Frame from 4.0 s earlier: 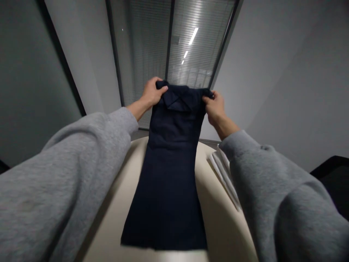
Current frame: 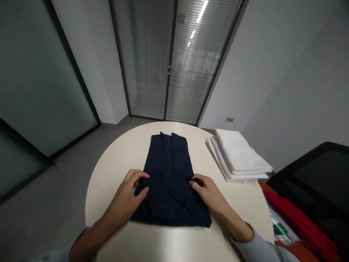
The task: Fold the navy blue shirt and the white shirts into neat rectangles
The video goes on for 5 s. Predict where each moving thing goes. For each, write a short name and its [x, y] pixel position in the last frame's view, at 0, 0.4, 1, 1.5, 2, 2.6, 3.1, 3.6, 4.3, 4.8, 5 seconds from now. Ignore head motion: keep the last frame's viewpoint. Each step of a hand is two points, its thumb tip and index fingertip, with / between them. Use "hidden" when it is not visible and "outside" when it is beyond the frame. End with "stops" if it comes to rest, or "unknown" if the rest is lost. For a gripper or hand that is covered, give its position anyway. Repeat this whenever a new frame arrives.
navy blue shirt: [170, 180] [168, 182] [169, 184] [167, 181] [167, 182] [169, 182] [169, 180] [168, 191] stops
left hand: [146, 186]/[149, 178] [144, 192]/[148, 187] [150, 156]/[148, 152] [160, 131]/[156, 127] [158, 133]/[155, 129] [159, 136]/[159, 132] [160, 134]/[162, 129] [146, 168]/[153, 171] [144, 171]/[150, 174] [153, 154]/[150, 143] [155, 157]/[153, 155]
right hand: [190, 182]/[190, 187] [187, 189]/[186, 189] [190, 158]/[194, 160] [182, 137]/[183, 139] [180, 136]/[182, 135] [181, 136]/[186, 130] [184, 134]/[184, 126] [198, 178]/[189, 177] [194, 179]/[188, 180] [186, 159]/[188, 149] [186, 156]/[185, 154]

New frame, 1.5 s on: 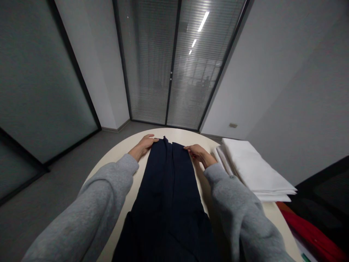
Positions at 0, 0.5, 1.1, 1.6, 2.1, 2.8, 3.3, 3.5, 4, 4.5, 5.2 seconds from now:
navy blue shirt: [167, 200] [168, 201] [169, 202] [169, 202] [169, 216] [168, 214] [168, 212] [168, 213] [168, 246] [171, 247] outside
left hand: [160, 140]/[156, 135] [158, 142]/[155, 137] [159, 146]/[159, 140] [160, 145]/[163, 138] [142, 187]/[150, 190] [139, 191]/[146, 195] [151, 168]/[148, 154] [153, 173]/[152, 169] outside outside/[175, 223] [161, 246]/[164, 229]
right hand: [184, 147]/[186, 148] [182, 146]/[184, 145] [184, 146]/[188, 138] [187, 146]/[187, 136] [205, 201]/[194, 200] [200, 202]/[193, 203] [189, 175]/[191, 162] [189, 172]/[189, 169] outside [176, 260]/[175, 215] outside/[187, 238]

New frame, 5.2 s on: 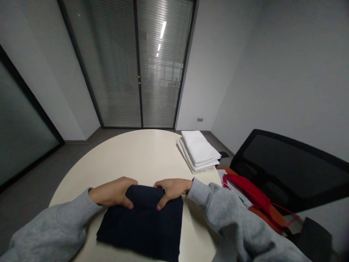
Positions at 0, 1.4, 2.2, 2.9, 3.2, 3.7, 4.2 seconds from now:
navy blue shirt: [143, 220] [178, 146] [118, 157] [136, 137] [155, 130] [165, 172] [171, 170]
stack of folded white shirts: [198, 150] [174, 165] [119, 180] [98, 163] stops
left hand: [132, 209]/[135, 199] [175, 142]/[170, 141] [111, 147]/[106, 152] [131, 131]/[128, 123] [144, 134]/[142, 125] [156, 162]/[149, 158] [157, 170]/[155, 146]
right hand: [157, 216]/[152, 200] [180, 146]/[180, 144] [140, 152]/[139, 153] [146, 132]/[145, 128] [169, 149]/[164, 143] [179, 164]/[180, 157] [188, 169]/[186, 153]

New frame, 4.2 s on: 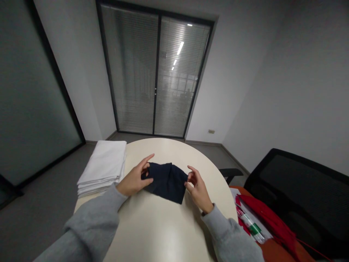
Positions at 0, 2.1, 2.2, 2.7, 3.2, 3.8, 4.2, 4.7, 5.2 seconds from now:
navy blue shirt: [166, 181] [153, 195] [153, 195] [159, 190] [160, 188] [167, 196] [164, 205] [171, 204] [169, 185]
left hand: [153, 180]/[155, 155] [161, 237]/[171, 219] [161, 191]/[165, 181] [158, 160]/[159, 152] [166, 158]/[167, 151] [162, 190]/[164, 179] [155, 183]/[151, 183] [160, 192]/[160, 188] [167, 160]/[169, 155]
right hand: [186, 183]/[186, 166] [160, 169]/[156, 161] [160, 166]/[157, 159] [161, 178]/[161, 173] [166, 178]/[165, 171] [196, 175]/[195, 166] [177, 195]/[176, 182] [186, 203]/[184, 188] [170, 165]/[165, 158]

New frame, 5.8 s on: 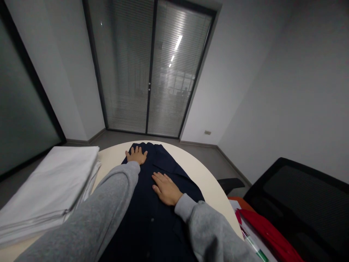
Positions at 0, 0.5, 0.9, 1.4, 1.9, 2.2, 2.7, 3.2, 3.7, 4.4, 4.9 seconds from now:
navy blue shirt: [153, 207] [157, 201] [150, 214] [132, 254] [138, 252] [139, 260] [152, 260] [152, 260] [152, 260] [151, 257] [152, 256]
left hand: [146, 151]/[141, 148] [146, 151]/[141, 147] [161, 205]/[165, 189] outside outside/[104, 253] outside/[86, 243] [93, 256]/[99, 224] outside/[111, 249] [102, 243]/[102, 215] [84, 261]/[87, 231] [37, 254]/[23, 233]
right hand: [153, 187]/[151, 176] [182, 157]/[187, 152] [165, 165]/[164, 157] [131, 232]/[135, 207] [174, 251]/[174, 224] [215, 251]/[221, 227] [181, 259]/[183, 229] outside/[182, 237] [195, 249]/[202, 227] [210, 243]/[214, 225] [237, 260]/[245, 251]

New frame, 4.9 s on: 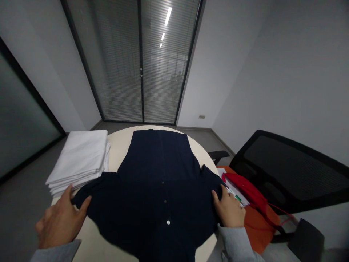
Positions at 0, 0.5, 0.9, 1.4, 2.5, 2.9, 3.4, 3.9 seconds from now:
navy blue shirt: [160, 191] [159, 195] [158, 196] [154, 207] stops
left hand: [87, 193]/[73, 185] [95, 193]/[81, 182] [120, 201]/[118, 188] [118, 204]/[117, 187] [140, 186]/[140, 170] [139, 187]/[140, 172] [126, 177]/[121, 165] [125, 188]/[123, 177]
right hand: [215, 190]/[221, 187] [212, 192]/[211, 179] [193, 202]/[192, 197] [183, 204]/[186, 186] [183, 193]/[185, 176] [185, 194]/[184, 179] [189, 187]/[190, 175] [189, 188]/[190, 175]

